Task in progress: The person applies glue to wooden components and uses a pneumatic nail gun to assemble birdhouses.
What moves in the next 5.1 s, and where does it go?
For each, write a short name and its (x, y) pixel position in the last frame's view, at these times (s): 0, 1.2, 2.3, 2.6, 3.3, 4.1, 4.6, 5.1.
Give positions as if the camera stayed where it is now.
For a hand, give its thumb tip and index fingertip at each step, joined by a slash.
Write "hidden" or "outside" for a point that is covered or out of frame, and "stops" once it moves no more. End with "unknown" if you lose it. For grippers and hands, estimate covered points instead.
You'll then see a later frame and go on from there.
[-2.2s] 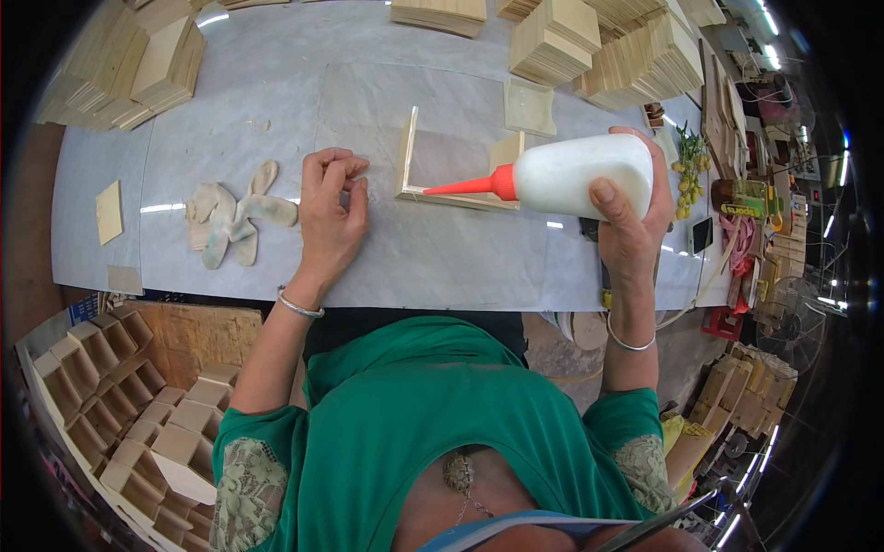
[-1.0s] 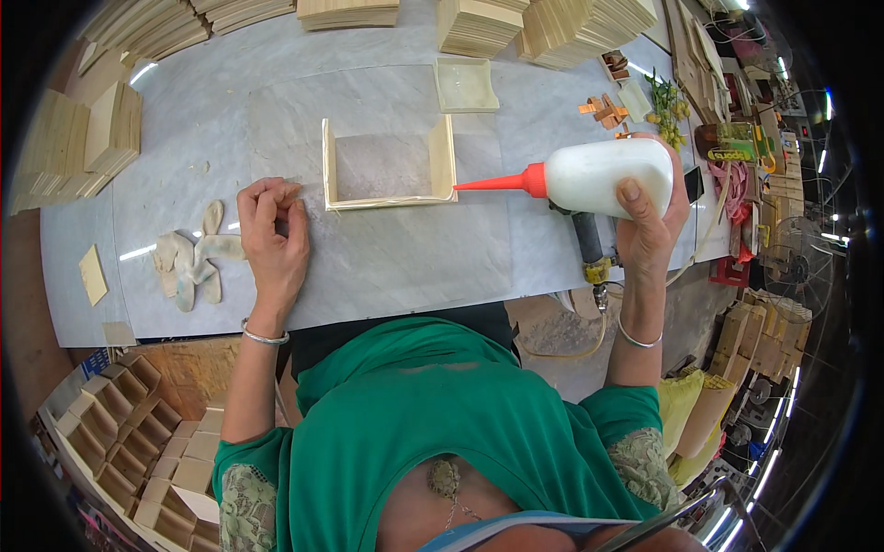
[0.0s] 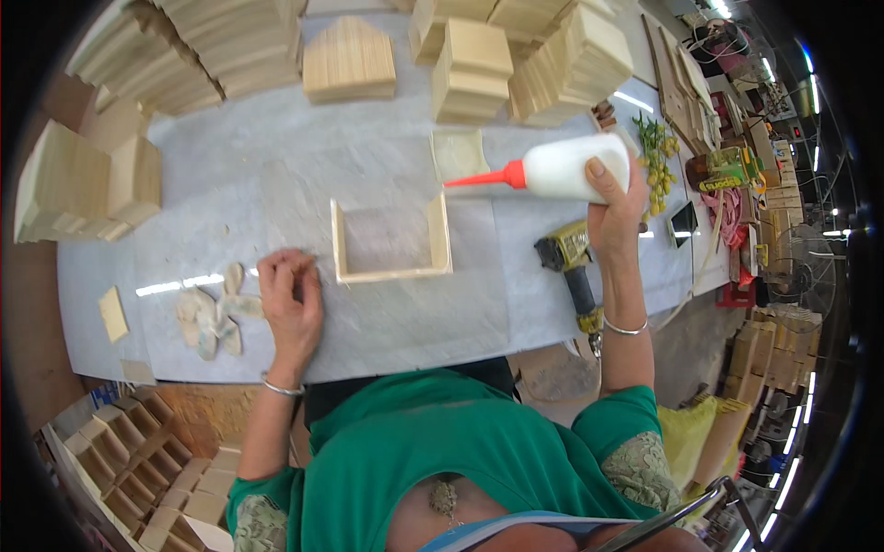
white glue bottle with red nozzle: (564, 168) (543, 167) stops
house-shaped wooden panel: (348, 55) (349, 64) (383, 48) (393, 115) (399, 224) (395, 228) (409, 213) (406, 214)
left hand: (308, 272)/(308, 261) (302, 100)/(302, 111) (372, 110)/(363, 99) (323, 186)/(303, 154) (351, 283)/(331, 243) (348, 276)/(336, 249) (351, 257)/(347, 240) (341, 258)/(340, 240)
right hand: (594, 160)/(599, 136) (578, 167)/(580, 157) (379, 77)/(372, 87) (447, 154)/(429, 153) (452, 230)/(457, 214) (462, 270)/(466, 253) (464, 255)/(468, 249) (468, 259)/(471, 260)

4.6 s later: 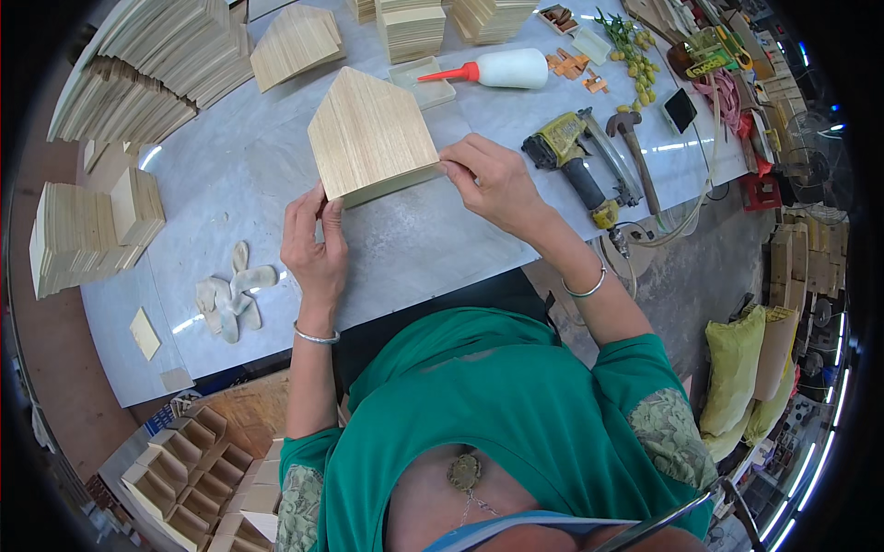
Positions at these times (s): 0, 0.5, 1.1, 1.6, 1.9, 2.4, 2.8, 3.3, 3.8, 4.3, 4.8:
yellow pneumatic nail gun: (579, 161) (579, 161) (579, 161) (579, 161) (579, 161) (579, 161) (569, 151) (584, 154) (518, 151) (514, 150) (460, 151)
right hand: (446, 167)/(448, 160) (449, 169)/(452, 169) (449, 170)/(451, 166) (450, 169)/(453, 166) (451, 170)/(452, 169) (450, 172)/(445, 160) (566, 186)/(583, 145) (585, 180)/(595, 167) (531, 201)/(539, 199) (530, 199)/(541, 201) (493, 210)/(507, 211)

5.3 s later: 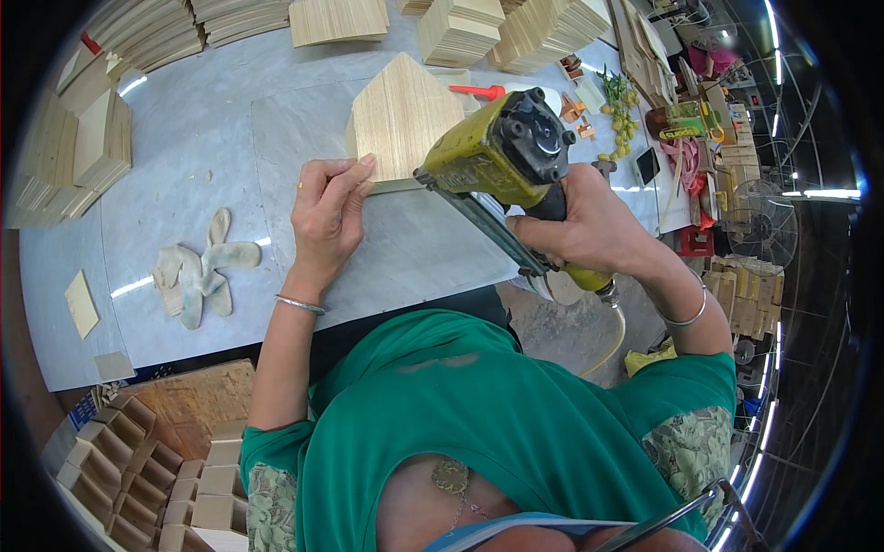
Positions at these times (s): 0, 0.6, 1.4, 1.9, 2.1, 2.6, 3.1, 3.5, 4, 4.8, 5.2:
yellow pneumatic nail gun: (504, 166) (464, 166) (499, 166) (511, 152) (521, 150) (534, 152) (518, 124) (454, 71) (457, 72) (496, 87) (496, 126)
left hand: (366, 181)/(371, 160) (343, 188)/(371, 159) (364, 146)/(362, 119) (366, 129)/(365, 119) (369, 105)/(383, 109) (383, 107)/(393, 119) (395, 126)/(388, 113) (398, 131)/(385, 110) (396, 132)/(381, 111) stops
right hand: (517, 223)/(520, 215) (492, 230)/(486, 207) (516, 216)/(531, 213) (531, 205)/(536, 185) (540, 206)/(548, 190) (546, 210)/(556, 199) (524, 174)/(531, 147) (478, 114)/(476, 81) (480, 115)/(476, 84) (514, 133)/(513, 100) (520, 181)/(518, 145)

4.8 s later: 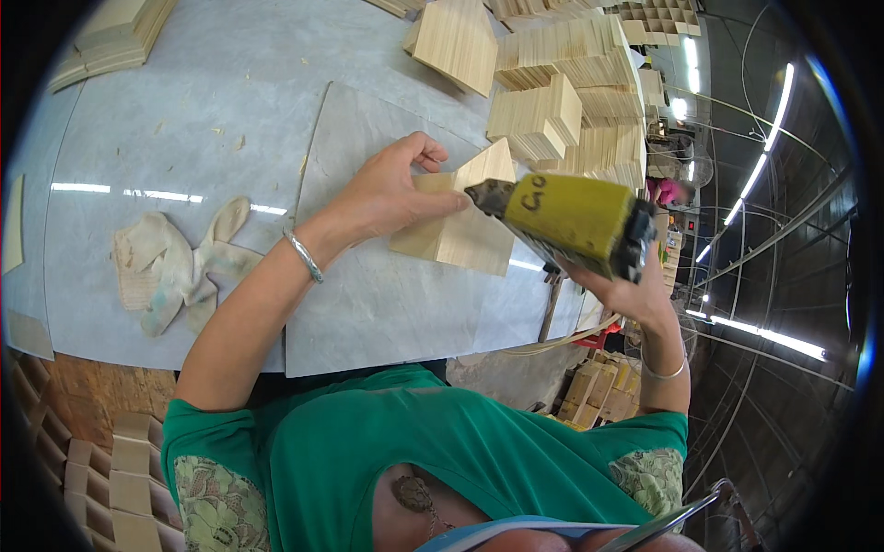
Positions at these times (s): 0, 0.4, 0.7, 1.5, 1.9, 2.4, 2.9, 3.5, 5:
U-shaped wooden frame: (421, 232) (421, 232) (421, 232) (400, 227) (389, 194) (391, 252) (470, 276) stops
house-shaped wooden panel: (477, 221) (477, 221) (477, 221) (480, 212) (442, 199) (371, 188) (438, 208) stops
yellow pneumatic nail gun: (572, 226) (552, 253) (550, 255) (546, 286) (517, 272) (527, 290) (527, 290) (527, 290) (524, 279)
left hand: (461, 204)/(435, 164) (461, 204)/(434, 162) (461, 203)/(433, 162) (445, 186)/(441, 167) (428, 146)/(413, 157) (398, 136)/(385, 125) (414, 274)/(444, 244) (409, 271)/(438, 242) (425, 270)/(457, 245)
right hand: (565, 268)/(573, 239) (553, 305)/(557, 273) (555, 309)/(559, 272) (534, 307)/(547, 293) (496, 287)/(531, 266) (472, 247)/(461, 224) (446, 238)/(430, 227) (438, 235)/(421, 225) (499, 297)/(532, 272)

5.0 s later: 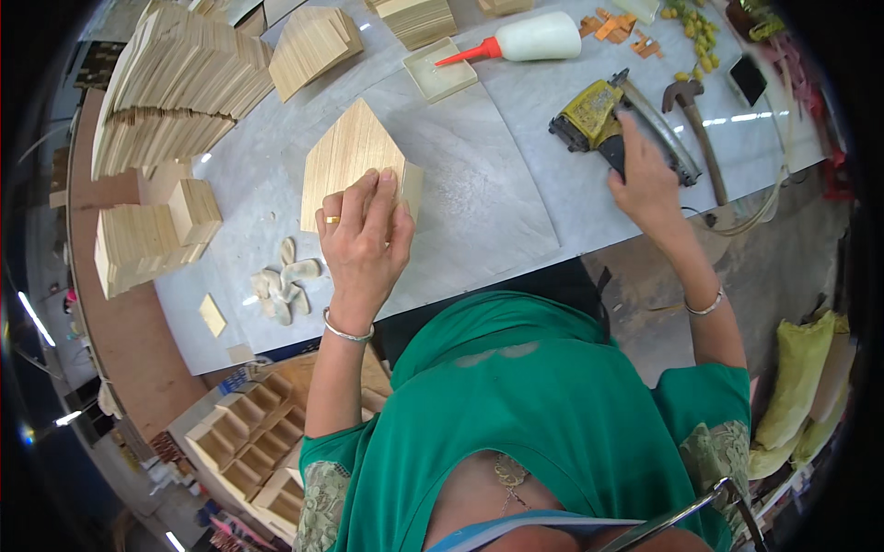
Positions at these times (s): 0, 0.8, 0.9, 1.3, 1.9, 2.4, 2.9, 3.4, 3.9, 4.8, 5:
U-shaped wooden frame: (410, 190) (410, 190) (410, 190) (410, 190) (410, 190) (410, 190) (410, 190) (396, 204) (416, 192) hidden hidden
house-shaped wooden panel: (349, 163) (349, 163) (349, 163) (349, 163) (349, 163) (349, 163) (349, 163) (350, 179) (362, 175) (325, 199) (305, 200)
yellow pneumatic nail gun: (610, 127) (435, 122) (432, 123) (427, 121) (434, 168) (433, 170) (636, 136) (646, 141) (631, 137) (628, 151) (628, 151)
right hand: (613, 167)/(628, 112) (442, 176)/(488, 151) (440, 176)/(487, 151) (444, 179)/(487, 154) (446, 231)/(489, 188) (450, 230)/(487, 192) (622, 170)/(646, 150) (649, 164)/(659, 121) (620, 165)/(648, 114) (526, 38)/(543, 24) (544, 79)/(550, 40)

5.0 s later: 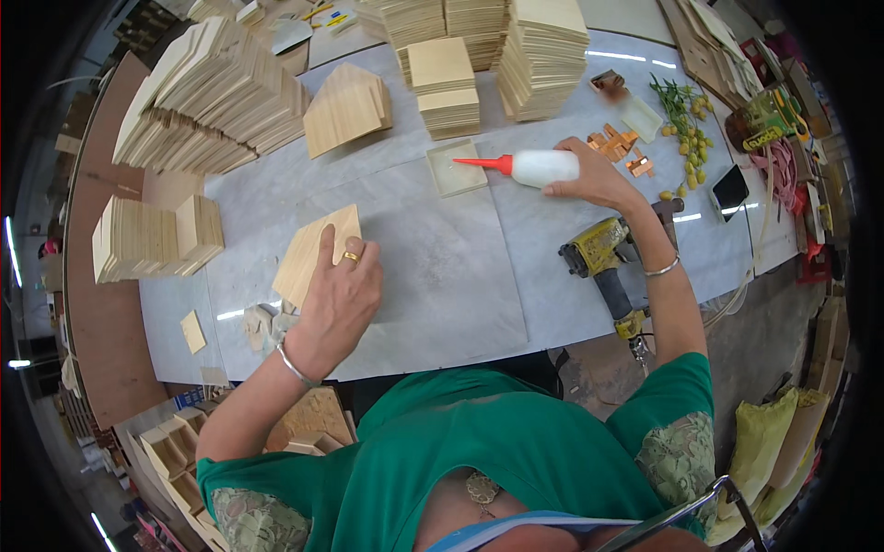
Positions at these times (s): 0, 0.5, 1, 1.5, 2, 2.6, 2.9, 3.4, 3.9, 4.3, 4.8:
white glue bottle with red nozzle: (539, 167) (615, 171) (528, 226) (411, 228) (393, 229) (377, 208) (372, 182) (381, 198) (384, 240) (397, 241) (449, 233)
U-shaped wooden frame: hidden (396, 261) (416, 246) (404, 252) stops
house-shaped wooden panel: (314, 257) (345, 227) (400, 221) (385, 224) stops
left hand: (366, 286)/(366, 276) (325, 283)/(320, 273) (354, 228)/(361, 217) (322, 265)/(329, 273) (323, 269)/(326, 278) (328, 266)/(329, 273) (324, 268)/(325, 265) (321, 270)/(326, 260) (319, 269)/(324, 261) (320, 264)/(324, 259) (316, 264)/(322, 268)
right hand: (545, 190)/(558, 151) (635, 164)/(629, 144) (578, 196)/(574, 156) (453, 203)/(470, 143) (436, 207)/(453, 145) (420, 184)/(440, 120) (409, 159)/(430, 96) (429, 171)/(448, 110) (435, 217)/(456, 145) (450, 217)/(473, 144) (505, 209)/(530, 138)

